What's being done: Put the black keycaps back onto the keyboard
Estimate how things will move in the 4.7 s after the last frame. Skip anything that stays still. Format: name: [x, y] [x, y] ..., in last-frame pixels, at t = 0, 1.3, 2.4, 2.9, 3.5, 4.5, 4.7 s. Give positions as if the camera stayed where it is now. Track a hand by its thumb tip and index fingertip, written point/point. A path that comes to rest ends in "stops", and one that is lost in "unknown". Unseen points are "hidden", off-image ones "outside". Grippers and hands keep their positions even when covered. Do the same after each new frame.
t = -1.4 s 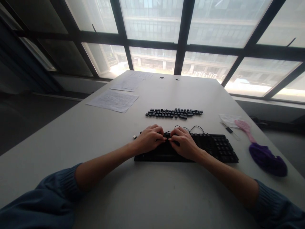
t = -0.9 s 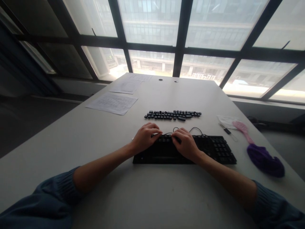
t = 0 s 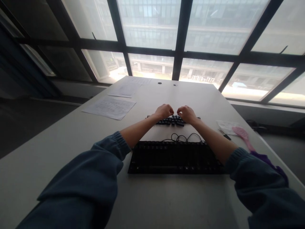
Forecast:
left hand: [172, 114]/[174, 114] [170, 145]/[171, 145] [172, 151]/[171, 151] [172, 149]/[170, 151] [171, 151]/[169, 152] [168, 139]/[169, 139] [165, 136]/[167, 137]
right hand: [179, 113]/[177, 113] [176, 144]/[176, 147] [174, 149]/[174, 152] [174, 149]/[175, 153] [175, 150]/[176, 154] [181, 144]/[179, 147] [183, 140]/[182, 143]

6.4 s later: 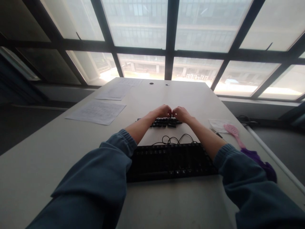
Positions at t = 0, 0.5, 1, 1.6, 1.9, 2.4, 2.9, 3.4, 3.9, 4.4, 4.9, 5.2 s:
black keycap: [170, 116] [165, 123] [170, 149] stops
black keycap: [173, 116] [176, 121] [174, 149] [174, 151] [174, 150] [174, 149] [174, 148] stops
left hand: [169, 116]/[172, 117] [165, 125]/[167, 123] [168, 155]/[172, 151] [170, 154]/[171, 151] [170, 152]/[171, 151] [170, 154]/[172, 152] [170, 153]/[172, 153] [171, 152]/[169, 155] [170, 153]/[166, 158] [170, 153]/[166, 158] [170, 151]/[168, 154] [170, 149]/[168, 151]
right hand: [174, 114]/[172, 116] [177, 121]/[176, 122] [175, 152]/[174, 155] [174, 152]/[174, 156] [174, 152]/[175, 156] [174, 152]/[174, 155] [174, 152]/[175, 156] [174, 152]/[175, 156] [175, 152]/[177, 157] [175, 152]/[178, 157] [175, 153]/[176, 156] [180, 147]/[178, 150]

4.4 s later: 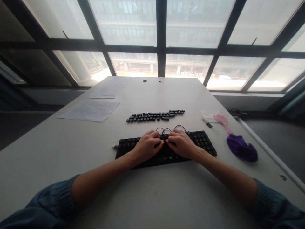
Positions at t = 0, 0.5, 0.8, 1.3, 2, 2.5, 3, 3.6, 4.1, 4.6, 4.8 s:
black keycap: hidden hidden hidden hidden [169, 111] [166, 119] [171, 138] stops
wide black keycap: hidden hidden hidden hidden [172, 111] [176, 111] [175, 138] stops
left hand: [163, 142]/[160, 148] [163, 141]/[161, 144] [162, 138]/[161, 141] [166, 110]/[167, 109] [169, 111]/[171, 111] [165, 122]/[167, 122] [172, 142]/[172, 142] stops
right hand: [167, 142]/[170, 146] [167, 142]/[169, 145] [171, 136]/[170, 139] [178, 109]/[176, 108] [174, 110]/[172, 112] [175, 108]/[174, 110] [176, 138]/[174, 138] [177, 138]/[175, 138] [177, 140]/[173, 143] stops

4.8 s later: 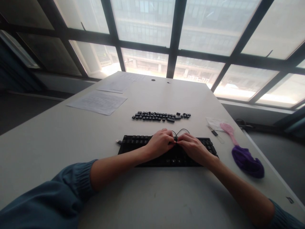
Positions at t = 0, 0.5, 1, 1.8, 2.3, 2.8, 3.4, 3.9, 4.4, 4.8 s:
black keycap: hidden hidden hidden hidden [185, 115] [184, 114] [185, 109] [190, 139] stops
black keycap: hidden hidden hidden hidden [188, 115] [186, 113] [188, 110] [193, 141] stops
left hand: [175, 144]/[174, 146] [176, 144]/[172, 147] [175, 145]/[171, 148] [172, 118]/[173, 120] [182, 110]/[182, 111] [184, 113]/[183, 114] [185, 110]/[185, 109] [187, 142]/[188, 142] [188, 144]/[189, 146] [189, 144]/[189, 147]
right hand: [181, 144]/[177, 147] [180, 146]/[179, 148] [180, 145]/[179, 148] [196, 123]/[193, 123] [191, 112]/[189, 112] [187, 113]/[185, 114] [189, 110]/[188, 110] [194, 145]/[194, 146] [192, 145]/[192, 145] [193, 144]/[191, 146]

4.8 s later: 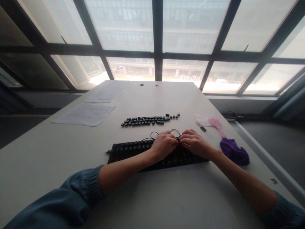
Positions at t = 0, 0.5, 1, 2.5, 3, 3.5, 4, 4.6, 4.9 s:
black keycap: [179, 114] [179, 114] [179, 114] [179, 115] [184, 140] [183, 141] [184, 141] hidden hidden
left hand: [178, 144]/[179, 146] [179, 144]/[179, 146] [178, 144]/[176, 147] [119, 139]/[122, 139] [115, 138]/[119, 137] [116, 139]/[120, 138] [117, 139]/[121, 139] [118, 139]/[122, 138] [120, 141]/[123, 138]
right hand: [181, 144]/[180, 145] [181, 143]/[180, 146] [181, 143]/[183, 147] [178, 114]/[179, 116] [188, 144]/[187, 146] [186, 144]/[184, 144] [188, 145]/[186, 146] [189, 144]/[185, 144] [190, 141]/[187, 142]

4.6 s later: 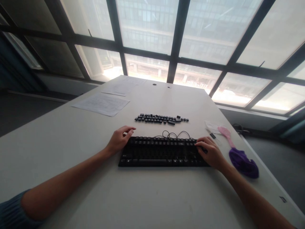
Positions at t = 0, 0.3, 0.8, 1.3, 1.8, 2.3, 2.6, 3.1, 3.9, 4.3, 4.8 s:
black keycap: [142, 114] [142, 114] [142, 114] [142, 114] [141, 115] [141, 115] [138, 111] [137, 111] [136, 117] [130, 144] [131, 146]
black keycap: hidden hidden hidden hidden [146, 116] [146, 116] [146, 116] [146, 117] [138, 131] [137, 145] [136, 146]
left hand: [134, 131]/[136, 131] [135, 134]/[137, 131] [133, 128]/[135, 127] [140, 114]/[140, 114] [143, 115]/[142, 114] [142, 115]/[142, 114] [139, 111]/[140, 110] [137, 112]/[139, 110] [136, 117]/[136, 114] [130, 147]/[132, 145] [130, 149]/[133, 147]
right hand: [199, 147]/[195, 147] [201, 145]/[198, 145] [180, 151]/[174, 151] [151, 147]/[147, 150] [155, 145]/[151, 148] [156, 137]/[153, 139] [154, 116]/[152, 117] [147, 115]/[146, 116] [140, 131]/[139, 132] [139, 146]/[138, 148] [138, 146]/[138, 149]

